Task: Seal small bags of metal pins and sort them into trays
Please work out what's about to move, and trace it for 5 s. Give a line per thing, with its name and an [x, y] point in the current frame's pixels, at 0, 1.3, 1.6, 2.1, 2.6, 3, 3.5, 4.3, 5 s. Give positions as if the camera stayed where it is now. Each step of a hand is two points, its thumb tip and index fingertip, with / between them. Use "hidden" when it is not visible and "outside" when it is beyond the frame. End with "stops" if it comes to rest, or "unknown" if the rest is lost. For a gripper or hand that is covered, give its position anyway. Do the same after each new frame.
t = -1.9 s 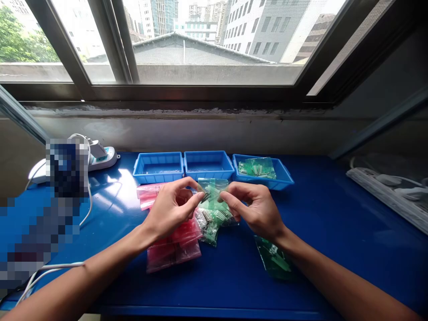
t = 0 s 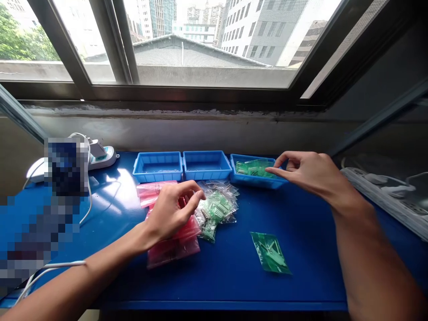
green zip bag of metal pins: [270, 252] [218, 195] [213, 188] [211, 191] [211, 190] [212, 183] [211, 185] [212, 189] [213, 184]
left hand: [206, 193]/[205, 205] [211, 193]/[209, 191] [207, 191]/[202, 198] [204, 190]/[201, 198] [202, 191]/[204, 195] [197, 190]/[204, 179] [197, 189]/[205, 181] [205, 191]/[200, 199] [201, 188]/[205, 183]
right hand: [262, 169]/[279, 172] [228, 193]/[233, 194] [225, 187]/[226, 188] [215, 196]/[220, 199] [218, 193]/[212, 190] [227, 190]/[216, 179] [227, 188]/[216, 179] [220, 188]/[213, 192] [223, 188]/[214, 184]

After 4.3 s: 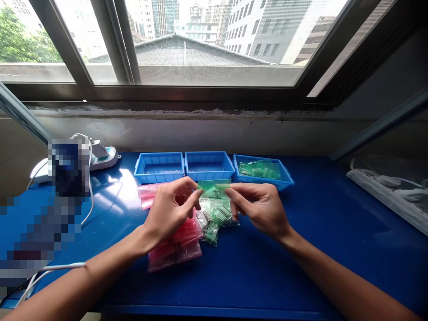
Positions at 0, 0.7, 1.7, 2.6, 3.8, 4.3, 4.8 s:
green zip bag of metal pins: [215, 192] [215, 187] [258, 170] stops
green zip bag of metal pins: [218, 211] [218, 211] [218, 211] [217, 197] [212, 192] [216, 187] [215, 196]
left hand: [207, 194]/[201, 202] [203, 190]/[207, 185] [202, 190]/[204, 199] [212, 201]/[209, 205] [205, 194]/[209, 191] [203, 194]/[209, 181] [210, 195]/[205, 206]
right hand: [222, 191]/[216, 194] [226, 190]/[216, 186] [263, 165]/[265, 158] [218, 199]/[231, 199] [220, 193]/[216, 189] [227, 193]/[220, 180] [222, 191]/[230, 210]

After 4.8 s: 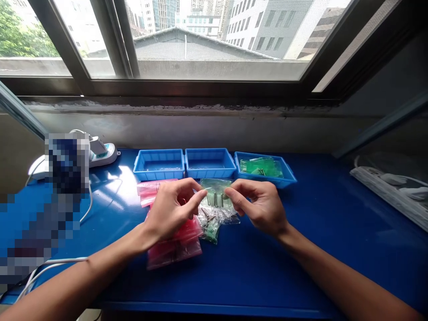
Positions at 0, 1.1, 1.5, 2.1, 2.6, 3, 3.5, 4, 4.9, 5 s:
green zip bag of metal pins: [215, 193] [216, 189] [243, 166] [260, 166] stops
green zip bag of metal pins: [211, 230] [211, 230] [211, 230] [211, 230] [211, 230] [211, 223] [216, 194] [213, 193] [214, 189] [215, 186]
left hand: [210, 193]/[205, 203] [203, 190]/[207, 186] [205, 188]/[207, 191] [204, 192]/[207, 198] [203, 192]/[206, 197] [204, 192]/[207, 197] [211, 195]/[207, 203] [209, 190]/[205, 199] [203, 190]/[208, 185] [202, 189]/[208, 181]
right hand: [223, 189]/[231, 208] [225, 192]/[217, 187] [246, 169]/[244, 173] [255, 169]/[259, 160] [218, 239]/[215, 230] [217, 219]/[215, 226] [224, 180]/[229, 191] [217, 194]/[225, 197] [222, 190]/[220, 185] [224, 190]/[221, 183]

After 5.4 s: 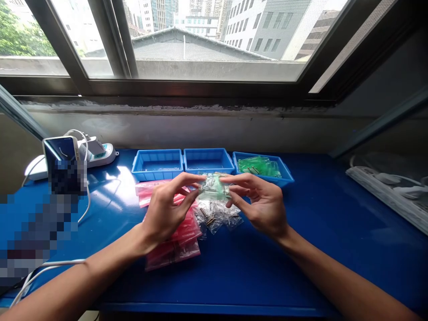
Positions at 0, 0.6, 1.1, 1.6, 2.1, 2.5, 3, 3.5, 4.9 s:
green zip bag of metal pins: [212, 186] [213, 193] [212, 187] [213, 188] [250, 165] [255, 168] stops
clear zip bag of metal pins: hidden hidden hidden hidden hidden hidden hidden [222, 186] [205, 192]
left hand: [200, 190]/[206, 182] [208, 192]/[201, 205] [200, 190]/[206, 180] [202, 189]/[206, 188] [203, 188]/[204, 199] [203, 190]/[204, 202] [202, 190]/[203, 202] [202, 191]/[203, 203] [204, 188]/[203, 193]
right hand: [223, 192]/[220, 183] [217, 193]/[226, 205] [223, 190]/[217, 182] [221, 192]/[219, 188] [251, 165]/[256, 168] [259, 166]/[266, 172] [255, 169]/[253, 168] [230, 180]/[227, 181] [206, 189]/[209, 197]

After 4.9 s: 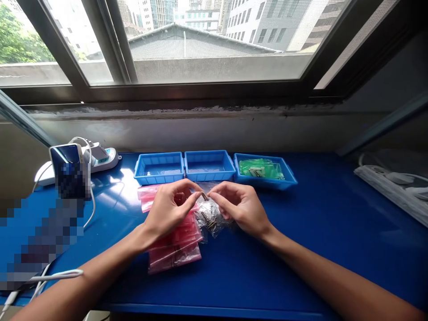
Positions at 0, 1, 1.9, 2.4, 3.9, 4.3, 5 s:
clear zip bag of metal pins: [206, 195] [208, 191] [207, 189] [205, 200] [212, 166] stops
clear zip bag of metal pins: hidden hidden hidden hidden [210, 185] [206, 191] [204, 197]
left hand: [204, 193]/[204, 198] [201, 195]/[206, 195] [196, 190]/[203, 183] [202, 192]/[200, 202] [199, 189]/[201, 191] [203, 190]/[201, 194] [191, 193]/[195, 203]
right hand: [207, 195]/[209, 202] [215, 195]/[211, 195] [215, 192]/[209, 184] [208, 202]/[212, 210] [216, 184]/[219, 190] [211, 193]/[212, 196] [211, 198]/[211, 203]

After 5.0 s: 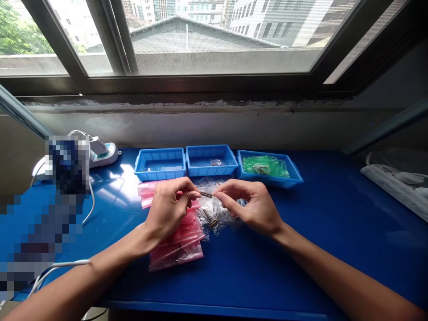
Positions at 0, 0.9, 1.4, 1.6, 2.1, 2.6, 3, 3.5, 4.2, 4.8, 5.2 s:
clear zip bag of metal pins: [207, 194] [209, 189] [209, 186] [210, 185] [209, 191] [209, 190] [208, 185] [210, 185] [218, 166] stops
left hand: [193, 190]/[197, 201] [206, 190]/[206, 193] [202, 190]/[207, 186] [201, 190]/[206, 186] [207, 190]/[202, 201] [208, 190]/[206, 199] [202, 188]/[207, 178] [202, 184]/[202, 192] [200, 185]/[204, 192] [201, 187]/[205, 195] [201, 187]/[206, 195]
right hand: [214, 195]/[214, 200] [216, 191]/[212, 194] [219, 193]/[213, 177] [220, 193]/[213, 177] [218, 192]/[217, 202] [217, 192]/[213, 198] [222, 192]/[212, 183] [214, 190]/[216, 203] [219, 175]/[215, 162] [224, 180]/[217, 172] [225, 188]/[221, 185]

